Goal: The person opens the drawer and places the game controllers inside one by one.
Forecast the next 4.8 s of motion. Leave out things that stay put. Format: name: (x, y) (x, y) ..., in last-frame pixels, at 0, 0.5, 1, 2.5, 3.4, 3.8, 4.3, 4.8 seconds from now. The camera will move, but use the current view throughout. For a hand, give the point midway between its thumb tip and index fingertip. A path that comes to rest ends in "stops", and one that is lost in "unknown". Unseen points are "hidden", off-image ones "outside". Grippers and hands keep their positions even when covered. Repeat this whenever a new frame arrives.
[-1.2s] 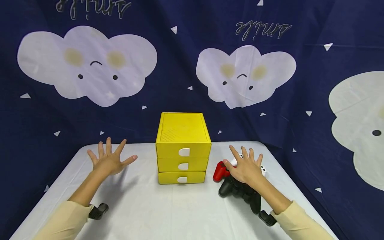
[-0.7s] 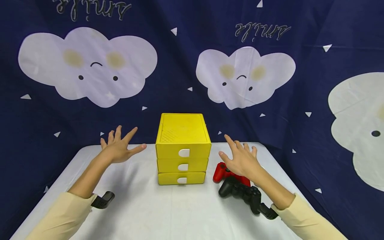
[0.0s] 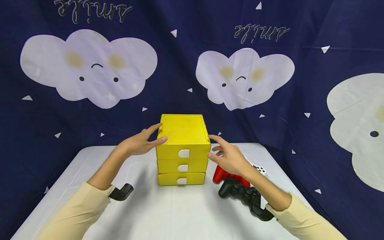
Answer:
yellow drawer with white tab: (184, 152) (184, 152) (184, 152) (182, 153) (183, 166) (182, 174) stops
right hand: (208, 145) (203, 151) (192, 153) (186, 155) (187, 171) (188, 179) (190, 180) (201, 167)

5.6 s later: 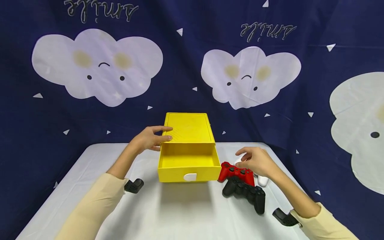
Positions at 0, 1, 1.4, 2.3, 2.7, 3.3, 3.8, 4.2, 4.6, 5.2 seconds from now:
black game controller: (244, 191) (244, 191) (244, 191) (244, 191) (244, 191) (245, 190) (247, 174) (246, 156) (241, 141) (210, 135)
right hand: (237, 161) (253, 187) (252, 193) (251, 194) (251, 193) (251, 191) (253, 175) (252, 157) (247, 143) (218, 138)

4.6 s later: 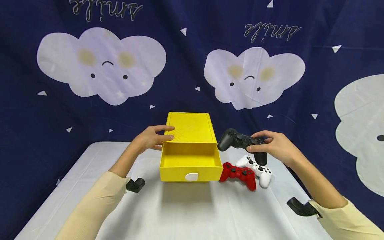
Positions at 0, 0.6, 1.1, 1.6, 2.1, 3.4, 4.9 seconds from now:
black game controller: (244, 142) (212, 135) (197, 145) (196, 148) (195, 150) (191, 156) (193, 156)
right hand: (250, 144) (221, 138) (204, 145) (201, 148) (200, 149) (196, 154) (211, 154)

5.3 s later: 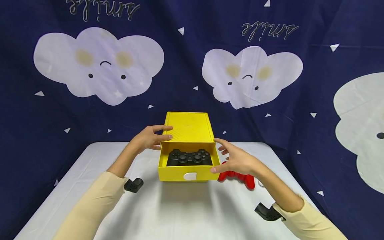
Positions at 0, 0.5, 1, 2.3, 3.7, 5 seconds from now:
yellow drawer with white tab: (190, 171) (189, 171) (188, 167) (188, 159) (188, 150) (188, 150)
right hand: (213, 154) (213, 153) (212, 151) (208, 148) (208, 144) (208, 144)

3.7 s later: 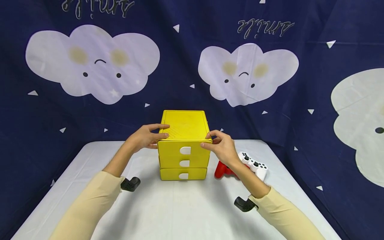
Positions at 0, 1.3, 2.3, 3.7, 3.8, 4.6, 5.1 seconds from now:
yellow drawer with white tab: (184, 163) (184, 163) (184, 163) (184, 164) (184, 166) (184, 180) (184, 184)
right hand: (204, 142) (204, 142) (189, 161) (188, 167) (188, 169) (191, 186) (192, 191)

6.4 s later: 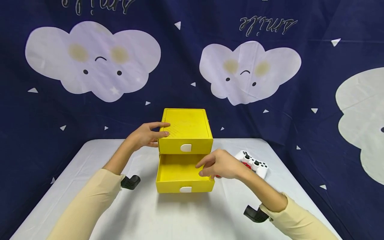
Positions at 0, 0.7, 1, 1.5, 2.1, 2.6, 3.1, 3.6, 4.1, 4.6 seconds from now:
red game controller: (246, 166) (246, 166) (246, 166) (246, 166) (246, 166) (233, 170) (230, 169) (230, 167) (229, 167) (229, 160)
right hand: (199, 172) (220, 158) (229, 158) (239, 161) (242, 166) (239, 169) (238, 169) (237, 170) (237, 170) (241, 166)

